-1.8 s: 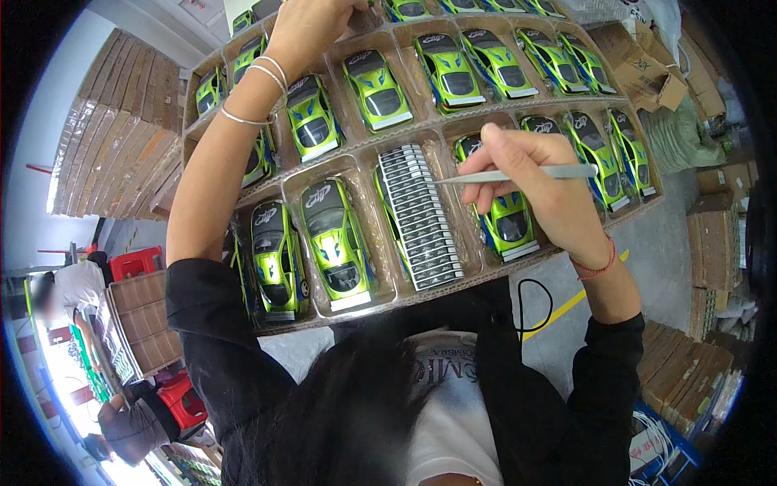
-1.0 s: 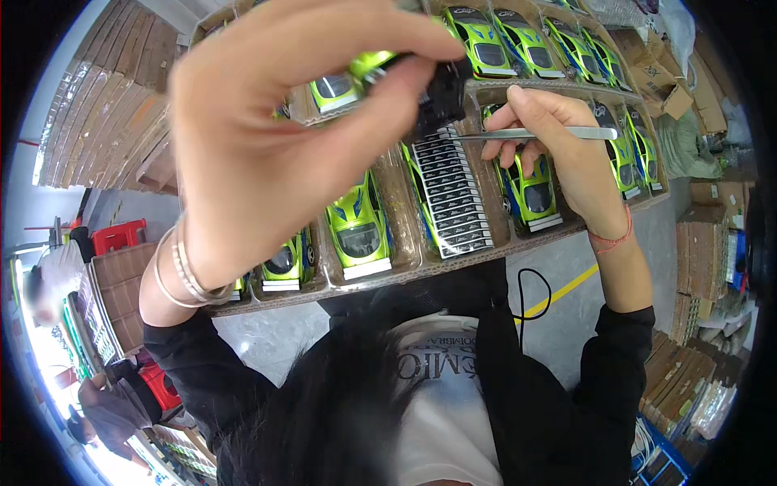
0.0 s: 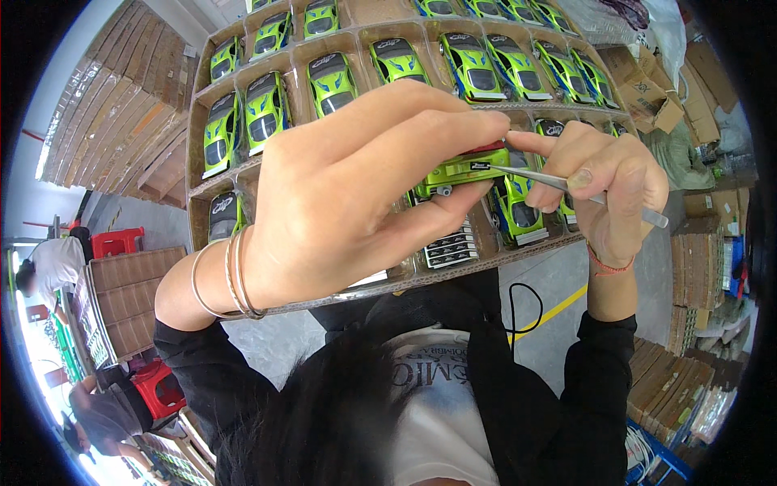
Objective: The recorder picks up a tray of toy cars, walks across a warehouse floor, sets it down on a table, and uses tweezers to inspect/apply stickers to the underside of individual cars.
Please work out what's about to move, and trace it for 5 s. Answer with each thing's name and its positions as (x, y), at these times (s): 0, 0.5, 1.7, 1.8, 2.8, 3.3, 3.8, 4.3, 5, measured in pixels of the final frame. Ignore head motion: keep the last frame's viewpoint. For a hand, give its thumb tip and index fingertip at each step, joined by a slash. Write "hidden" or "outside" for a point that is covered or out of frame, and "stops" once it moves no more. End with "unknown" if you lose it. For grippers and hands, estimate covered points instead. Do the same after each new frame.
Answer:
metal tweezers: (578, 188) (575, 190) (550, 188) (543, 197) (540, 173) (529, 164) (534, 166) (581, 200) (577, 199)
green toy car: (461, 170) (464, 172) outside outside (379, 6) stops
green toy car: (433, 6) (433, 6) (433, 6) (433, 6) (430, 46) (425, 98) (440, 101) (470, 174) (474, 173)
left hand: (451, 185)/(489, 119) (454, 188)/(493, 127) outside outside outside (403, 91)/(409, 35) (424, 112)/(436, 51) (450, 198)/(494, 121) (454, 191)/(500, 121)
right hand: (650, 175)/(581, 190) (629, 171)/(566, 196) (588, 178)/(511, 178) (572, 196)/(494, 192) (530, 136)/(492, 159) (511, 123)/(484, 156) (516, 130)/(490, 155) (659, 203)/(577, 204) (637, 196)/(563, 203)

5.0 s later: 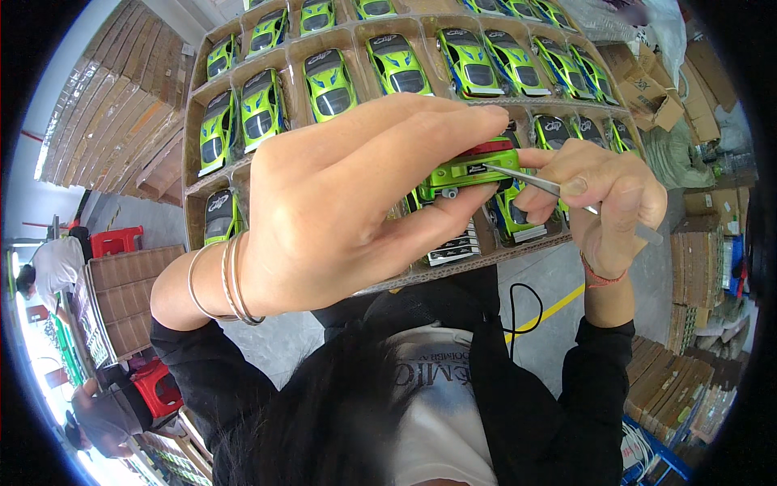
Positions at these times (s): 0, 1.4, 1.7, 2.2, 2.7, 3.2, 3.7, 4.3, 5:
metal tweezers: (573, 194) (567, 197) (569, 193) (564, 197) (543, 176) (533, 162) (532, 163) (576, 189) (574, 181)
green toy car: (467, 168) outside (431, 1) stops
green toy car: (484, 5) (484, 5) outside outside (458, 17) (420, 90) (441, 101) (461, 161) (458, 157)
left hand: (447, 187)/(492, 114) (447, 10)/outside (485, 12)/(501, 2) outside outside (435, 93)/(422, 22) (443, 139)/(440, 68) (448, 186)/(476, 111) (445, 178)/(473, 105)
right hand: (635, 191)/(559, 199) (570, 169)/(525, 180) (578, 163)/(527, 181) (566, 170)/(523, 183) (528, 137)/(497, 170) (514, 120)/(494, 155) (508, 126)/(490, 157) (639, 182)/(573, 193) (644, 168)/(579, 184)

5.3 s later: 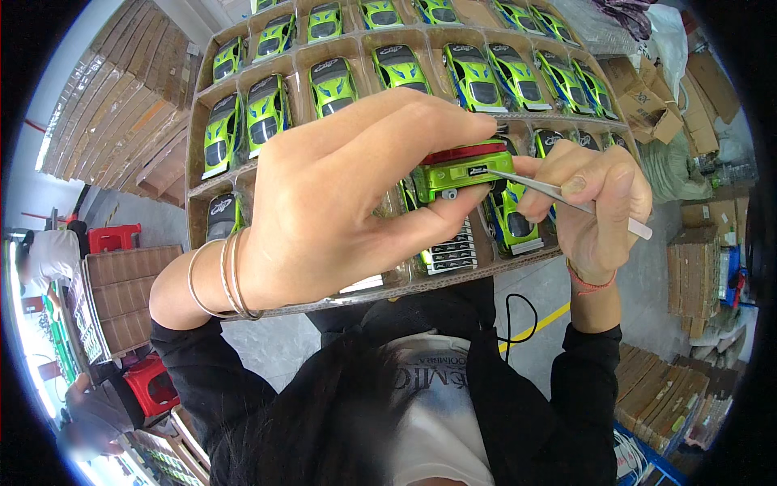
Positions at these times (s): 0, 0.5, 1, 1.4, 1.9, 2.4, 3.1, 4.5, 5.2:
metal tweezers: (571, 198) (568, 197) (569, 197) (576, 179) (584, 192) (581, 200) (575, 205) (594, 210) (582, 206)
green toy car: (462, 171) (462, 173) (473, 168) (462, 144) outside (487, 14) stops
green toy car: (518, 17) (518, 17) (518, 17) (518, 17) (518, 17) (523, 15) hidden (471, 153) (479, 179)
small black sticker: hidden hidden hidden hidden hidden hidden hidden (535, 192) (491, 179)
right hand: (636, 183)/(571, 198) (631, 182)/(566, 197) (628, 181)/(569, 198) (638, 144)/(576, 182) (602, 165)/(559, 176) (590, 172)/(549, 181) (583, 179)/(550, 189) (668, 202)/(619, 219) (650, 188)/(588, 206)

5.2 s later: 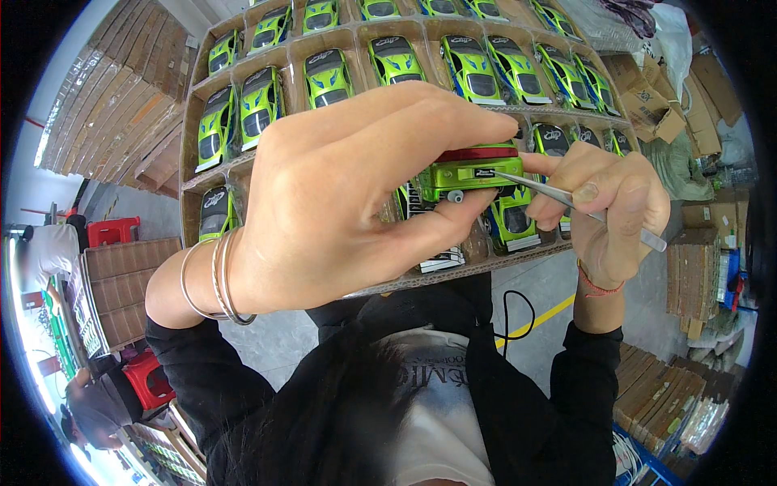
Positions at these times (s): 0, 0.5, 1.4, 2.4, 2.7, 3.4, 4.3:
metal tweezers: (579, 203) (577, 202) (629, 179) (591, 210) (594, 204) (528, 185) (552, 209)
sheet of black stickers: (427, 221) (427, 221) (427, 221) (427, 221) (427, 221) (428, 205) (428, 201)
green toy car: (471, 173) (467, 172) (598, 11) hidden hidden hidden hidden
green toy car: (552, 17) (552, 17) (552, 17) hidden hidden (456, 123) (444, 148)
left hand: (450, 192)/(496, 125) (452, 196)/(500, 127) (574, 10)/outside (573, 17)/(568, 12) outside (435, 133)/(454, 73) (440, 165)/(460, 80)
right hand: (651, 186)/(586, 203) (644, 185)/(578, 200) (655, 155)/(610, 151) (593, 181)/(566, 188) (599, 176)/(570, 186) (511, 145)/(484, 174) (594, 169)/(548, 189)

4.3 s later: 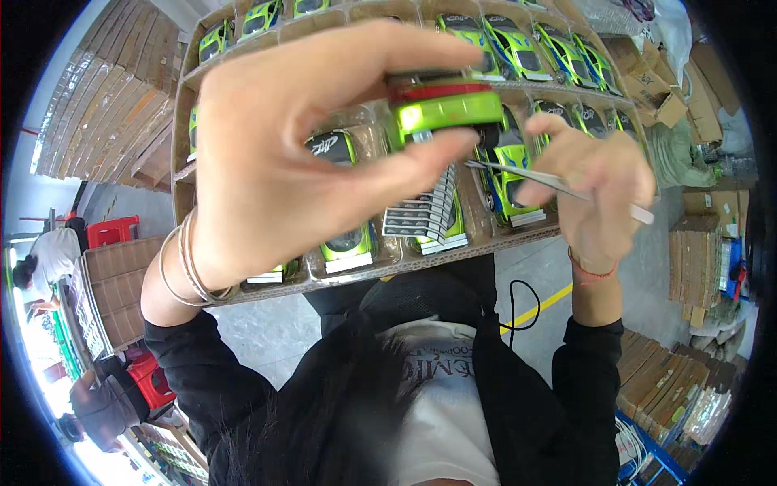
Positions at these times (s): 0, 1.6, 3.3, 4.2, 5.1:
metal tweezers: (561, 185) hidden (595, 194) (577, 184) (552, 190)
green toy car: (444, 113) (456, 149) (558, 4) stops
green toy car: (595, 63) (595, 63) (606, 74) (491, 22) (450, 122)
left hand: (440, 137)/(459, 47) (453, 181)/(472, 114) (594, 82)/(606, 81) unknown

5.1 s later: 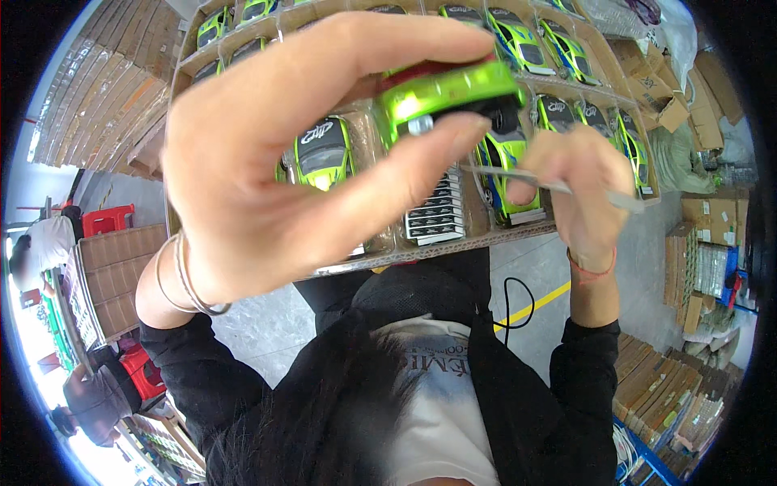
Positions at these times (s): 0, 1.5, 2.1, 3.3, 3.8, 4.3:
metal tweezers: (552, 183) (574, 200) (652, 117) (621, 217) (575, 202) (537, 177)
green toy car: (449, 103) (462, 177) (580, 66) (599, 69) stops
green toy car: (567, 51) (567, 51) (567, 51) (580, 70) (591, 18) (430, 96)
left hand: (431, 137)/(442, 33) (443, 200)/(473, 125) (511, 100)/(555, 76) (572, 77)/(592, 83) (594, 14)/(588, 10) (422, 102)/(442, 27)
right hand: (583, 145)/(540, 175) (646, 193)/(583, 200) (712, 159)/(686, 134) (659, 202)/(621, 208) (592, 161)/(546, 189) (532, 128)/(496, 169)

